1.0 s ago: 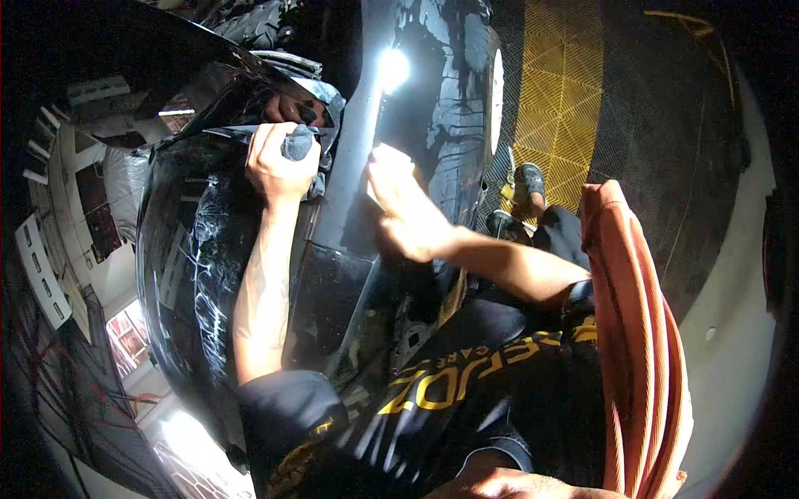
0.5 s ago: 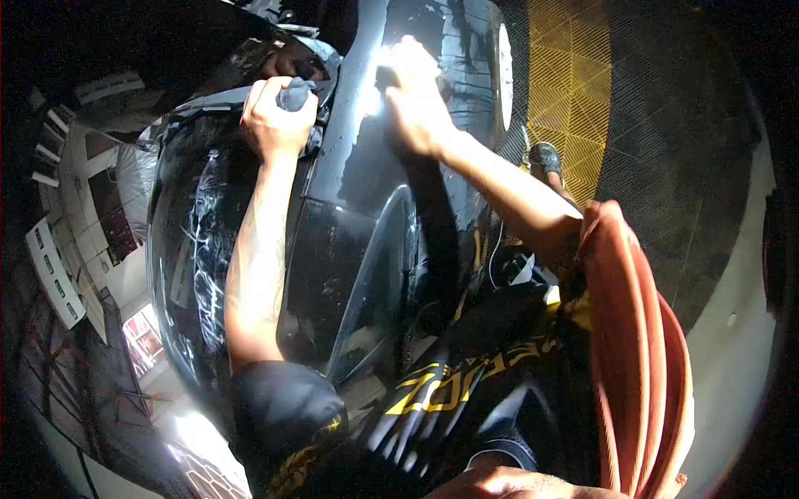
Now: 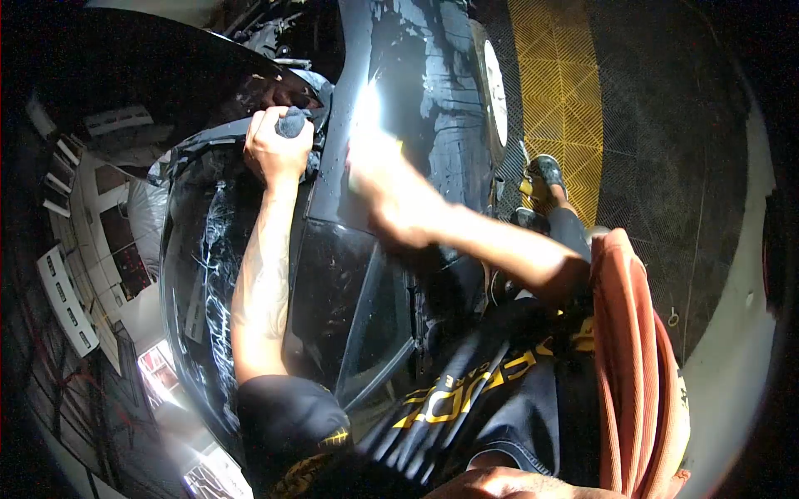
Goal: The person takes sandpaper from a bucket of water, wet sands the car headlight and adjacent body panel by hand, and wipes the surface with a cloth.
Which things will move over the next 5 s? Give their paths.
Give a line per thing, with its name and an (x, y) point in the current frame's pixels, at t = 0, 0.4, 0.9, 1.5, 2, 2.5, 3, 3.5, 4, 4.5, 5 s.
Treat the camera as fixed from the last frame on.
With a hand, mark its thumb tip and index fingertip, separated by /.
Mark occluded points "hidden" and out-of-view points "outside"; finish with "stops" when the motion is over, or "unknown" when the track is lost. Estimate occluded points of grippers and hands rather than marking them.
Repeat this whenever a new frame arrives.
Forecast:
dark gray cloth: (293, 125) (293, 125) (292, 126) (291, 128) (292, 126) (291, 126) (290, 125) (390, 22) outside outside (334, 6)
small sandpaper sheet: (372, 147) (393, 50) (387, 35) outside (385, 31) outside (388, 13) (402, 77) outside (421, 49) outside
left hand: (301, 118)/(290, 115) (302, 119)/(291, 116) (301, 117)/(289, 113) (300, 118)/(290, 114) (300, 118)/(288, 113) (300, 115)/(288, 113) (299, 115)/(288, 112) (389, 26)/(375, 11) outside outside outside/(315, 3)
right hand: (374, 175)/(353, 135) (379, 93)/(376, 53) (385, 76)/(374, 50) (378, 14)/(372, 6) (376, 35)/(365, 25) outside (389, 43)/(375, 8) (386, 85)/(376, 50) (404, 5)/outside (410, 78)/(398, 44) outside

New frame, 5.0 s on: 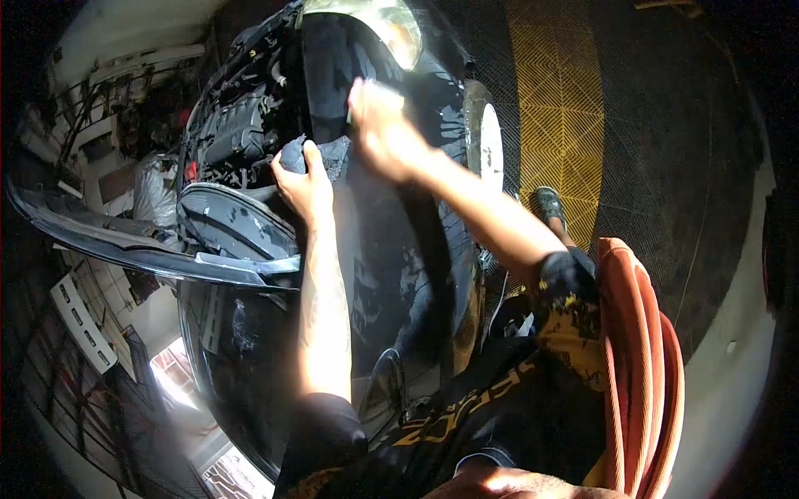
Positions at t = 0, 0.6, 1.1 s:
small sandpaper sheet: (381, 100) (383, 103) (368, 60)
right hand: (363, 139)/(354, 98) (369, 133)/(362, 90) (363, 100)/(350, 67)

